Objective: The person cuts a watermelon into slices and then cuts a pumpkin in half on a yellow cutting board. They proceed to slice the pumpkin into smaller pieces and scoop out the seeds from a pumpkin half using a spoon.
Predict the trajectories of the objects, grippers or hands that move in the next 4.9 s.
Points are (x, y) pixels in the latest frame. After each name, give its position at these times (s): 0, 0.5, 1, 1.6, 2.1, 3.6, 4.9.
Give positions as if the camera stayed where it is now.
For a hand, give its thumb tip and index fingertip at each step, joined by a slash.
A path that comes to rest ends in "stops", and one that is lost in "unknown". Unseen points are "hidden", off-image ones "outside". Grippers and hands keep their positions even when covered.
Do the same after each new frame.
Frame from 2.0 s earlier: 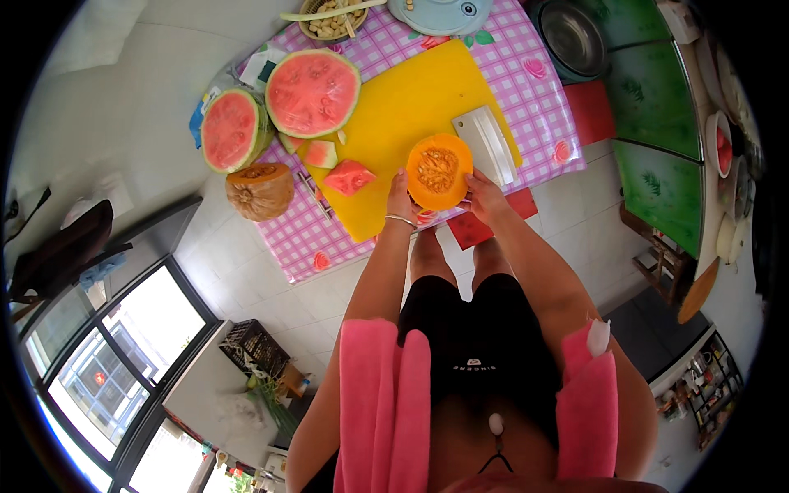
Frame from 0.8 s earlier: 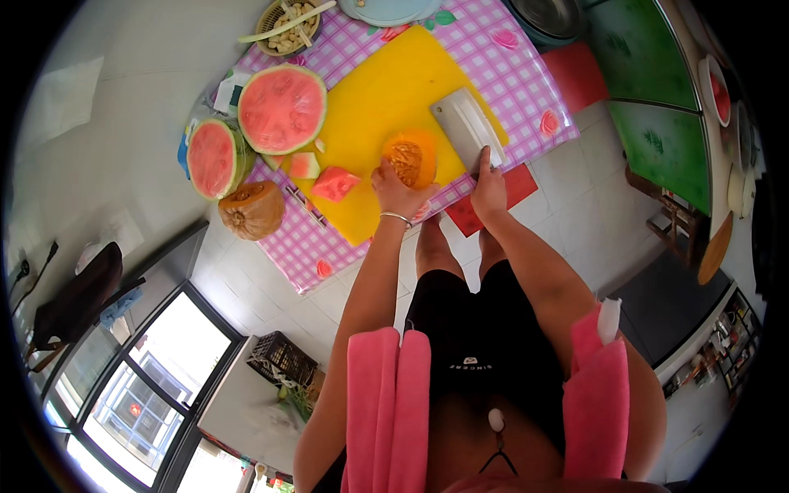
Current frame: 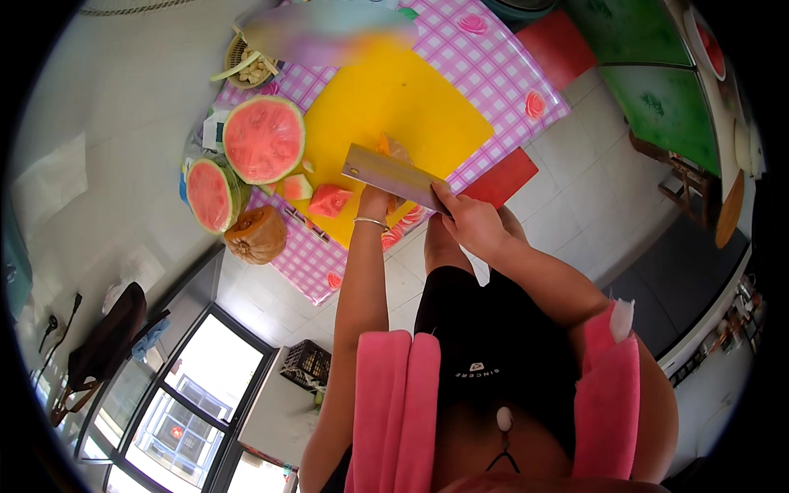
orange pumpkin half: (392, 155) (389, 145) (394, 154) (395, 152) (393, 158) (384, 187) (377, 156)
steel cleaver: (394, 176) (382, 163) (385, 172) (381, 167) (370, 156) (400, 169) (380, 178)
left hand: (389, 172)/(395, 180) (390, 166)/(396, 170) (399, 172)/(391, 165) (395, 169)/(394, 167) (393, 171)/(396, 172) (379, 211)/(355, 187) (387, 175)/(365, 164)
right hand: (448, 217)/(439, 182) (440, 199)/(428, 171) (443, 213)/(433, 177) (445, 205)/(430, 171) (427, 189)/(412, 158) (440, 204)/(434, 190) (439, 203)/(421, 171)

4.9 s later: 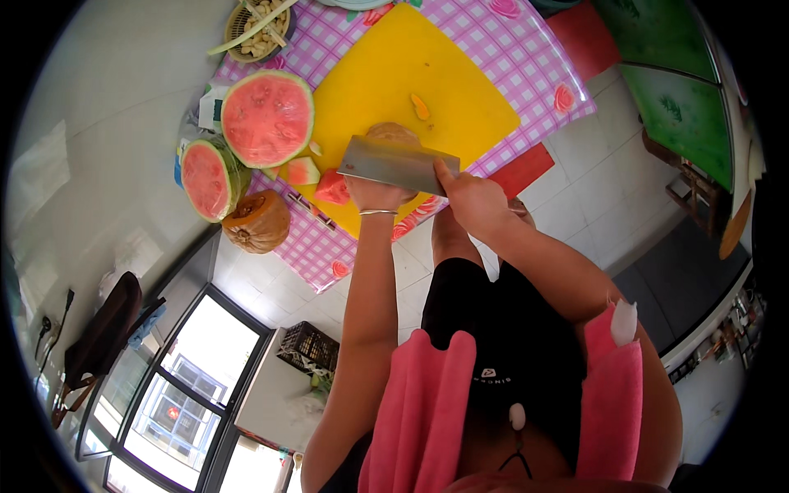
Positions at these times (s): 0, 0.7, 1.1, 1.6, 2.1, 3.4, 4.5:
orange pumpkin half: (392, 141) (408, 146) (410, 153) (409, 154) (412, 137) (404, 156) (416, 148)
steel cleaver: (397, 165) (393, 160) (397, 152) (406, 126) (417, 162) (393, 142) (403, 151)
left hand: (403, 162)/(379, 148) (422, 172)/(400, 153) (431, 177)/(390, 153) (425, 176)/(378, 147) (427, 180)/(425, 164) (423, 178)/(415, 157) (417, 179)/(415, 162)
right hand: (459, 196)/(442, 160) (454, 180)/(446, 153) (457, 167)/(449, 146) (466, 153)/(456, 131) (481, 181)/(462, 148) (451, 150)/(440, 124) (457, 190)/(456, 158)

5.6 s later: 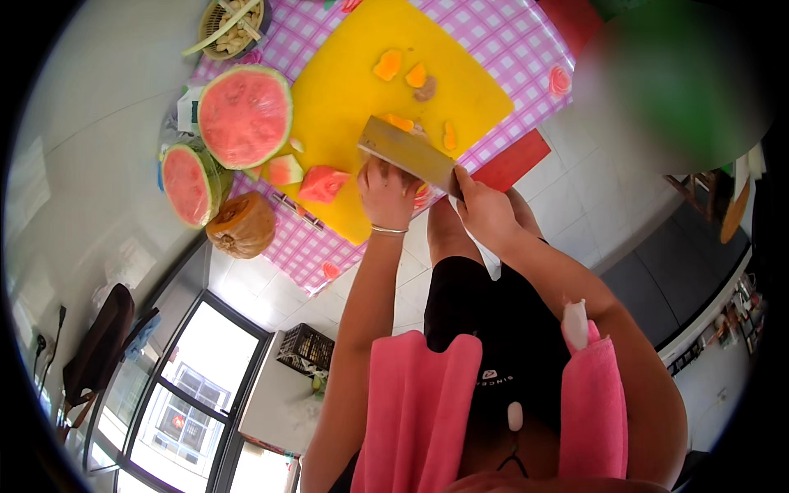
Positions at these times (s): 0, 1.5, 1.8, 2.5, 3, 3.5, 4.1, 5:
orange pumpkin half: (397, 150) (401, 142) (400, 144) (402, 149) (400, 148) (401, 150) (410, 166) (406, 175)
steel cleaver: (411, 154) (408, 160) (408, 160) (412, 153) (444, 121) (438, 123) (423, 121) (399, 175)
left hand: (414, 183)/(398, 157) (381, 171)/(360, 162) (371, 152)/(361, 150) (370, 143)/(363, 146) (383, 141)/(363, 140) (382, 135)/(365, 139) (407, 163)/(393, 148) (405, 193)/(387, 177)
right hand: (459, 201)/(460, 170) (460, 190)/(450, 153) (463, 186)/(447, 151) (468, 176)/(450, 150) (469, 184)/(460, 168) (453, 177)/(447, 172) (458, 184)/(453, 164) (465, 219)/(459, 182)

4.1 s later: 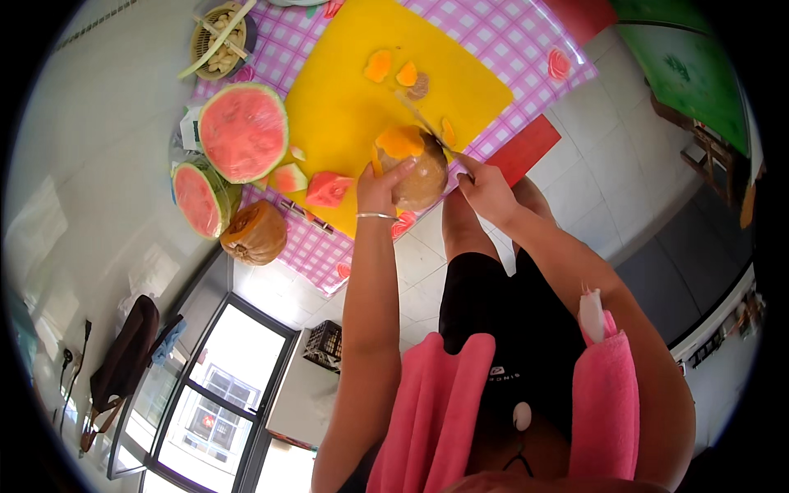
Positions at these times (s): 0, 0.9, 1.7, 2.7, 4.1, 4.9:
orange pumpkin half: (411, 166) (407, 176) (405, 189) (403, 179) (384, 174) (383, 184)
steel cleaver: (420, 120) (399, 178) (380, 161) (391, 128) (390, 187) (363, 168)
left hand: (406, 164)/(392, 150) (407, 194)/(388, 179) (392, 182)/(375, 172) (390, 189)/(379, 170) (388, 185)/(379, 174) (397, 188)/(380, 171)
right hand: (461, 181)/(455, 161) (469, 217)/(461, 180) (449, 183)/(448, 180) (451, 154)/(446, 147) (463, 207)/(452, 183) (438, 188)/(430, 169)

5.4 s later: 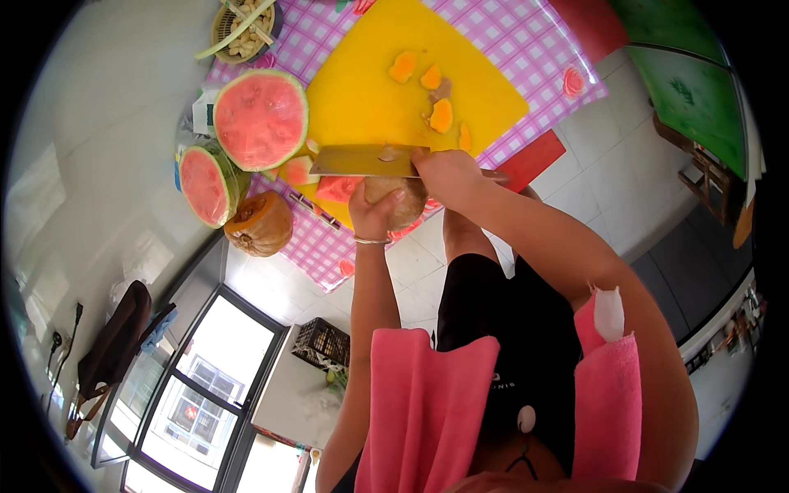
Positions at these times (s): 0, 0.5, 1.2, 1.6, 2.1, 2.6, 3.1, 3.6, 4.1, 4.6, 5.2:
orange pumpkin half: (396, 195) (399, 177) (391, 188) (398, 194) (412, 176) (415, 174) (401, 192) (402, 185) (421, 173) (403, 161) (410, 158)
steel cleaver: (367, 161) (393, 195) (412, 124) (405, 174) (402, 203) (401, 198) (424, 161) (418, 184) (399, 187) (452, 140) (417, 144)
left hand: (400, 193)/(386, 173) (400, 197)/(392, 183) (395, 196)/(375, 179) (411, 199)/(394, 183) (415, 189)/(407, 179) (414, 187)/(403, 175) (418, 225)/(401, 195) (407, 202)/(395, 180) (404, 188)/(393, 173) (388, 164)/(368, 146) (435, 186)/(375, 143)
right hand: (430, 173)/(430, 166) (466, 221)/(455, 193) (453, 177)/(447, 164) (466, 205)/(457, 180) (477, 230)/(462, 188) (476, 221)/(462, 185) (479, 204)/(472, 187) (479, 218)/(470, 184) (469, 227)/(460, 188) (487, 196)/(482, 185) (469, 192)/(463, 174)

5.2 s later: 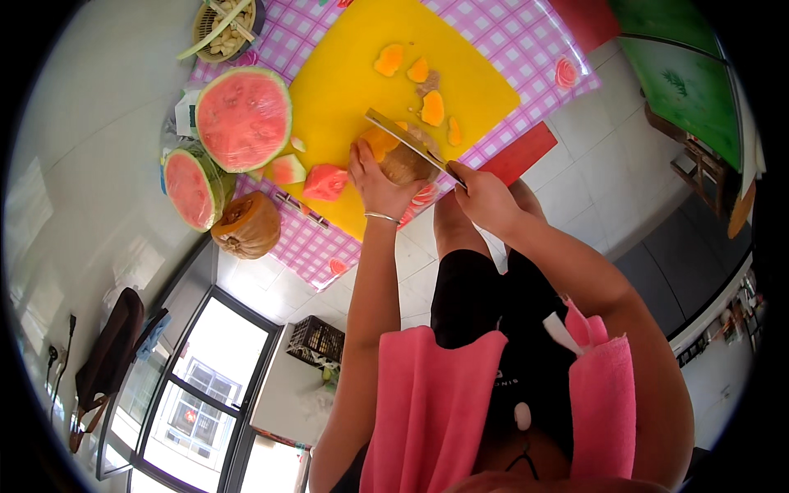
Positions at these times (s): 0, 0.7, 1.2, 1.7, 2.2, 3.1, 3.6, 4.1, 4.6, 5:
orange pumpkin half: (398, 154) (400, 162) (401, 152) (403, 167) (398, 161) (395, 162) (407, 156) (408, 174) (408, 172) (408, 160)
steel cleaver: (406, 139) (416, 142) (397, 171) (378, 150) (374, 161) (362, 141) (389, 175) (399, 157) (391, 162) (386, 178)
left hand: (425, 182)/(362, 139) (420, 177)/(351, 151) (408, 165)/(387, 154) (413, 167)/(378, 151) (412, 170)/(392, 154) (417, 177)/(355, 152) (411, 174)/(384, 158) (397, 167)/(385, 164) (405, 168)/(391, 160) (407, 172)/(396, 164)
right hand: (460, 187)/(453, 169) (465, 192)/(459, 170) (469, 198)/(460, 167) (448, 172)/(443, 157) (440, 179)/(428, 151) (425, 153)/(424, 150) (458, 195)/(451, 168) (458, 181)/(451, 151) (455, 188)/(449, 157) (455, 202)/(446, 170)

